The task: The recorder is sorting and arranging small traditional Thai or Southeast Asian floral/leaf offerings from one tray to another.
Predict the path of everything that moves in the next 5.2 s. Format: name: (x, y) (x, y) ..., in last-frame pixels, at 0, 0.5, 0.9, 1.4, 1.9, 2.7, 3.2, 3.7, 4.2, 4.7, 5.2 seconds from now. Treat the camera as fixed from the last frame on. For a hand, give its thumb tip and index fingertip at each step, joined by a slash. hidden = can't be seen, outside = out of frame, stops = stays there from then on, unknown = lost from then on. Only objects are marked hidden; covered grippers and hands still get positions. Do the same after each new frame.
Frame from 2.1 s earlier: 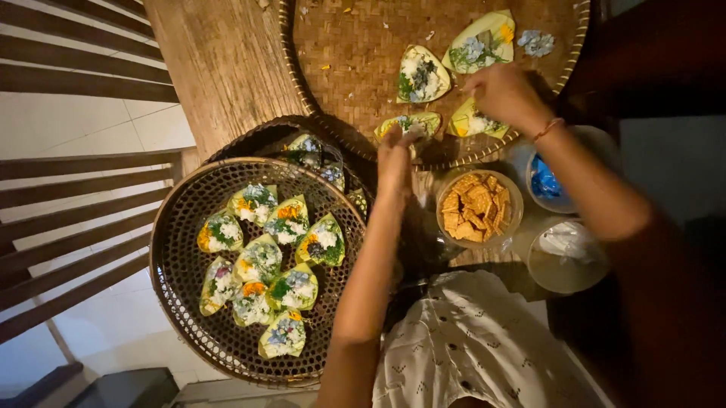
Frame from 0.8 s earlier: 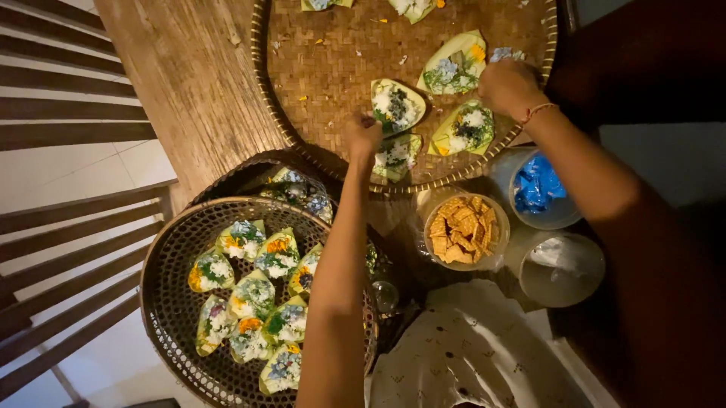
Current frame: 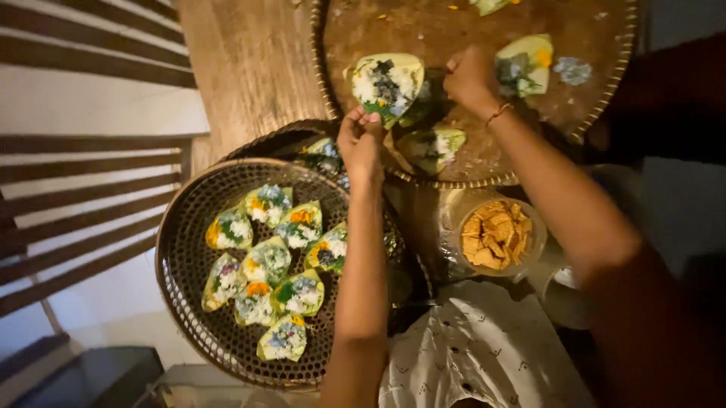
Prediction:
leaf offering with white petals and dark center: (387, 85) (393, 101) (398, 113) (413, 116) (419, 120) outside outside stops
leaf offering with white, dark and yellow petals: (429, 102) (367, 78) (360, 55) stops
leaf offering with pale blue petals and yellow tip: (523, 66) (523, 66) (523, 66) (523, 66) (523, 66) (523, 66) (515, 13) (507, 21) outside stops
left hand: (375, 116)/(367, 108) (386, 131)/(375, 123) (397, 140)/(388, 128) (405, 142)/(396, 132) (406, 145)/(398, 135) (389, 36)/(385, 18) (409, 78)/(410, 77) (414, 73)/(413, 68) outside outside outside
right hand: (447, 76)/(449, 78) (421, 82)/(418, 75) (449, 86)/(442, 88) (457, 106)/(450, 88) (463, 110)/(457, 93) outside outside outside outside outside outside

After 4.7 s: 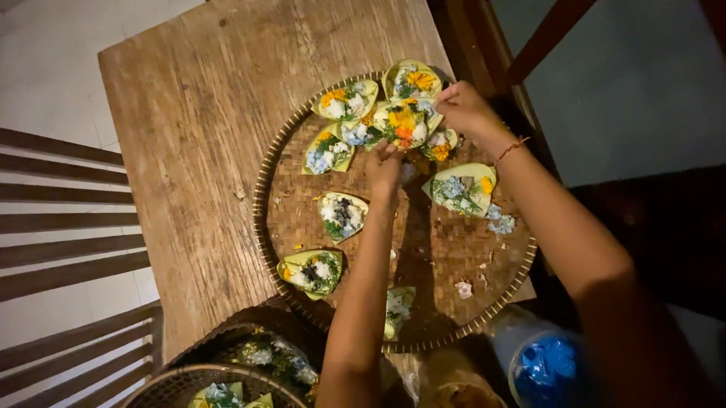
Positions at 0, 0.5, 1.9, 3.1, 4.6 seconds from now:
leaf offering with red and orange petals: (403, 122) (413, 110) (299, 205) stops
rounded leaf offering with marigold and white petals: (412, 82) (412, 82) (412, 72) (393, 250) (447, 300)
leaf offering with white, pink and orange petals: hidden hidden (383, 113) (294, 194) (285, 211)
left hand: (401, 149)/(390, 139) (394, 140)/(389, 133) (389, 114)/(387, 107) (247, 206)/(242, 206) (237, 239)/(236, 240)
right hand: (436, 105)/(440, 100) (450, 100)/(446, 93) (438, 70)/(438, 79) (403, 235)/(421, 228) (351, 238)/(353, 227)

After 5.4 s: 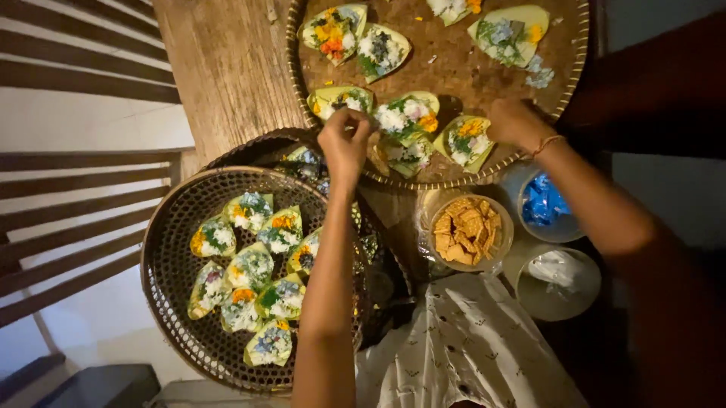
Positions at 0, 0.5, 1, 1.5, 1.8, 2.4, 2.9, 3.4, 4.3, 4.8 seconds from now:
leaf offering with white, dark and yellow petals: (339, 103) (339, 103) (339, 103) (339, 103) (339, 103) (339, 103) (339, 103) (385, 97) (478, 85) (467, 101)
leaf offering with pale blue petals and yellow tip: (508, 35) (508, 35) (508, 35) (512, 30) (517, 30) (525, 42) (441, 14) (450, 19) stops
leaf offering with white, pink and orange petals: (406, 117) (440, 96) stops
leaf offering with greens, white petals and orange corner: (454, 8) (454, 8) (454, 8) (454, 8) (447, 8) (433, 24) (349, 54) (318, 103) (374, 117) (381, 115)
left hand: (361, 120)/(359, 118) (404, 92)/(399, 91) (434, 70)/(424, 73) (451, 27)/(443, 26) (459, 16)/(447, 25) (433, 34)/(424, 29) (338, 77)/(330, 70) (312, 129)/(305, 120) (380, 136)/(364, 138) (402, 108)/(379, 113)
right hand: (494, 131)/(493, 122) (468, 76)/(467, 77) (534, 20)/(531, 25) (567, 4)/(561, 5) (569, 1)/outside (575, 9)/outside (436, 9)/(439, 15) (346, 94)/(349, 91) (524, 66)/(528, 66) (514, 81)/(516, 80)

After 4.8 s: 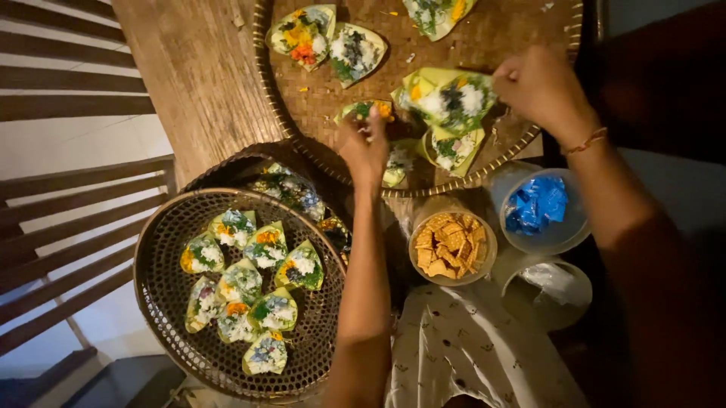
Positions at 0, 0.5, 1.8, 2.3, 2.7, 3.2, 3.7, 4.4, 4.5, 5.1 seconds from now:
leaf offering with white, dark and yellow petals: (449, 100) (423, 114) (380, 140) (485, 82) (497, 88) (485, 59) stops
clump of pale blue petals: hidden (514, 66) (367, 116) (468, 73) (482, 83) (465, 62) stops
left hand: (379, 112)/(357, 117) (362, 99)/(393, 97) (338, 134)/(361, 114) (421, 94)/(428, 83) (453, 98)/(454, 90) (379, 133)/(392, 119) (324, 232)/(345, 209) (320, 280)/(344, 249) (319, 280)/(343, 250) (338, 274)/(359, 255)
right hand: (496, 79)/(498, 76) (515, 67)/(513, 38) (396, 135)/(392, 116) (532, 58)/(533, 52) (543, 59)/(542, 54) (522, 96)/(514, 76) (431, 257)/(407, 213) (410, 315)/(402, 287) (403, 322)/(395, 287) (428, 326)/(453, 264)

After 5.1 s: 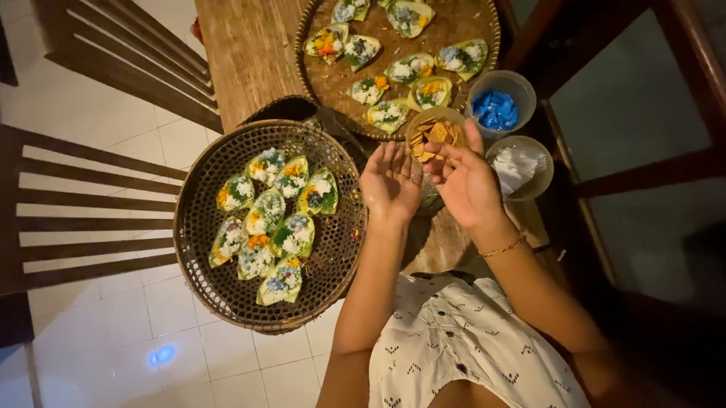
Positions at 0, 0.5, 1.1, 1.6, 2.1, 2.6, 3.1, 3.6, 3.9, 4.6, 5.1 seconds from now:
leaf offering with white petals and dark center: (361, 50) (361, 50) (361, 50) (366, 41) (369, 38) (375, 50) stops
leaf offering with pale blue petals and yellow tip: (408, 17) (408, 17) (408, 17) (408, 17) (408, 17) (408, 17) (408, 17) (408, 17) (408, 17) (408, 17) (438, 19)
leaf offering with red and orange petals: (327, 42) (327, 42) (327, 42) (335, 26) (335, 29) (320, 43) (327, 51) stops
leaf offering with blue, white and orange petals: (349, 10) (349, 10) (349, 10) (349, 10) (349, 10) (349, 10) outside (345, 5) (329, 18) (341, 15) (341, 15)
left hand: (378, 150)/(394, 142) (390, 130)/(404, 122) (342, 14)/(334, 9) outside/(325, 1) (353, 31)/(336, 5) (352, 38)/(340, 9) (366, 2)/outside (355, 16)/outside outside outside (437, 10)/outside
right hand: (454, 147)/(467, 118) (464, 121)/(470, 96) (403, 17)/(394, 20) (384, 31)/(385, 29) (386, 21)/(386, 21) (383, 4)/(384, 3) outside outside outside outside outside

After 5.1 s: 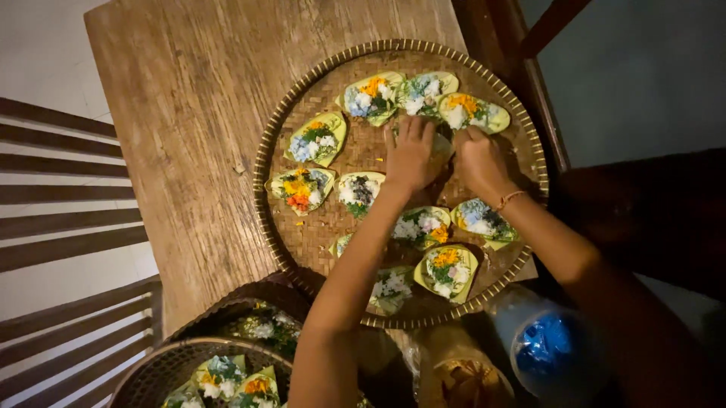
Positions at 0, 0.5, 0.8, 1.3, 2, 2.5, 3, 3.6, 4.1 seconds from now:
leaf offering with pale blue petals and yellow tip: (438, 155) (417, 156) (406, 170) stops
left hand: (438, 156)/(427, 122) (427, 164)/(397, 139) (406, 247)/(397, 221) outside outside outside outside outside outside
right hand: (461, 154)/(461, 145) (461, 174)/(454, 165) (433, 260)/(429, 238) outside outside outside outside outside outside

